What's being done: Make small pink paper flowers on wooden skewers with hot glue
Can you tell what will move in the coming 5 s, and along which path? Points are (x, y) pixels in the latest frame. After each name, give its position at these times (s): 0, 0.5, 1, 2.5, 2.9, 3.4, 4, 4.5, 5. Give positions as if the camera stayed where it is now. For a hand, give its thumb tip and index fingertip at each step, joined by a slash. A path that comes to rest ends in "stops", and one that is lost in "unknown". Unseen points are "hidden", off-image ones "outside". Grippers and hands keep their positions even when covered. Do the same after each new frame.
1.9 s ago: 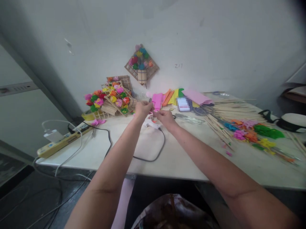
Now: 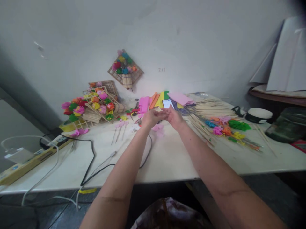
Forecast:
pink paper flower on wooden skewer: (162, 112) (163, 112) (163, 113) (147, 110) (144, 110) (145, 113) (152, 117) (156, 120) (154, 119)
small pink paper petal: hidden hidden hidden hidden hidden (159, 132) (157, 119) (157, 120) hidden
left hand: (165, 116)/(159, 116) (164, 113)/(162, 115) (162, 106)/(164, 111) (155, 110)/(155, 114) (149, 111)/(149, 114) (150, 113)/(150, 117) (154, 114)/(155, 122) (157, 119)/(157, 120) (157, 118)/(156, 119)
right hand: (171, 103)/(162, 109) (170, 103)/(162, 105) (164, 116)/(160, 112) (201, 119)/(204, 118) (166, 128)/(164, 128) (159, 135)/(159, 132) (157, 119)/(157, 120) (159, 120)/(154, 117) (173, 119)/(174, 120)

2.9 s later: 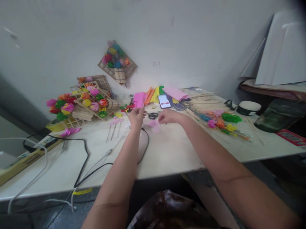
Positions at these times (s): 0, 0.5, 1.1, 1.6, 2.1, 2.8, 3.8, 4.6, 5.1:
pink paper flower on wooden skewer: (139, 106) (140, 109) (147, 113) (151, 116) (149, 114) (151, 115) (154, 116) (159, 121) (159, 120)
small pink paper petal: hidden (155, 128) (153, 115) (152, 116) hidden hidden hidden hidden hidden
left hand: (144, 106)/(144, 110) (145, 109)/(146, 113) (150, 110)/(150, 118) (153, 115)/(152, 116) (153, 114)/(151, 114) (154, 114)/(152, 116) (155, 114)/(154, 115) (159, 119)/(159, 121) (159, 118)/(159, 120)
right hand: (162, 123)/(160, 123) (155, 131)/(155, 128) (153, 114)/(153, 116) (154, 116)/(149, 113) (169, 115)/(169, 115) (168, 113)/(168, 114) (154, 119)/(157, 121) (156, 115)/(156, 113) (155, 114)/(158, 113)

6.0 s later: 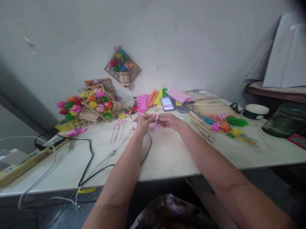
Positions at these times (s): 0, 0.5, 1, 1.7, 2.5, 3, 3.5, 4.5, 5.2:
pink paper flower on wooden skewer: (157, 118) (150, 114) (148, 114) (149, 113) (152, 114) (154, 116) (157, 118) (128, 103) (110, 93)
white hot glue gun: (134, 127) (134, 127) (134, 127) (134, 127) (134, 127) (134, 127) (134, 127) (134, 127) (140, 113)
small pink paper petal: hidden hidden (157, 127) (157, 127) (153, 114) (155, 116) hidden hidden hidden
left hand: (156, 116)/(156, 117) (153, 114)/(152, 115) (151, 114)/(150, 115) (151, 115)/(149, 116) (154, 116)/(150, 109) (158, 118)/(156, 115) (159, 118)/(158, 119) (132, 106)/(130, 106) (114, 95)/(113, 96)
right hand: (158, 119)/(158, 121) (155, 121)/(157, 122) (154, 126)/(156, 125) (154, 128)/(158, 127) (152, 111)/(155, 116) (152, 113)/(156, 115) (154, 112)/(157, 114) (142, 124)/(144, 121) (145, 117)/(147, 114)

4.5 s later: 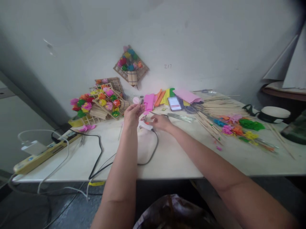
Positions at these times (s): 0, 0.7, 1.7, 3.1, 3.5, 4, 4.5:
pink paper flower on wooden skewer: (137, 102) (120, 91) (151, 111) (152, 112) (152, 112) (150, 111) (147, 110)
white hot glue gun: (145, 125) (149, 112) (172, 109) stops
left hand: (141, 104)/(138, 105) (125, 93)/(124, 94) (155, 115)/(153, 115) (155, 115)/(154, 115) (155, 115)/(153, 115) (153, 114)/(152, 115) (150, 113)/(149, 114)
right hand: (150, 123)/(151, 120) (152, 116)/(154, 113) (171, 108)/(168, 116) (167, 111)/(169, 118) stops

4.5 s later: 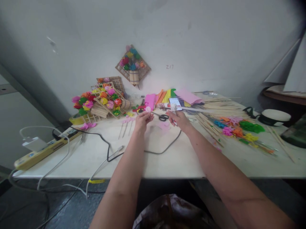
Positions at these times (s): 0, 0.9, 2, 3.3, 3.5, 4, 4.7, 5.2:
pink paper flower on wooden skewer: (148, 110) (147, 104) (157, 109) (167, 114) (169, 116) (169, 116) (169, 115) (159, 109)
white hot glue gun: (173, 111) (149, 126) (158, 127) stops
left hand: (151, 113)/(150, 113) (149, 107)/(147, 107) (160, 113)/(158, 113) (168, 119)/(166, 117) (171, 121)/(168, 119) (170, 121)/(167, 121) (171, 120)/(168, 119) (162, 114)/(159, 113)
right hand: (168, 111)/(169, 119) (152, 129)/(150, 123) (182, 114)/(183, 116) (170, 110)/(168, 111) (170, 111)/(168, 110) (169, 112)/(170, 112) (167, 114)/(168, 115) (171, 117)/(173, 118)

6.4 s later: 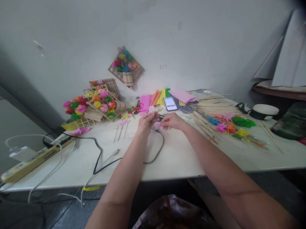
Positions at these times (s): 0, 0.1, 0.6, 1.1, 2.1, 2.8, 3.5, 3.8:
pink paper flower on wooden skewer: (152, 110) (152, 110) (151, 109) (152, 110) (152, 109) (128, 105) (116, 107) (139, 108)
white hot glue gun: hidden hidden hidden hidden hidden (143, 128) (156, 118) (168, 111)
left hand: (155, 113)/(155, 113) (155, 113)/(155, 113) (155, 114)/(154, 113) (154, 114)/(154, 113) (154, 114)/(153, 113) (132, 107)/(131, 107) (120, 109)/(120, 107) (142, 112)/(141, 111)
right hand: (161, 125)/(161, 126) (161, 125)/(160, 126) (160, 127)/(159, 128) (159, 127)/(159, 129) (157, 127)/(158, 130) (150, 129)/(149, 122) (160, 118)/(160, 115) (162, 116)/(162, 114)

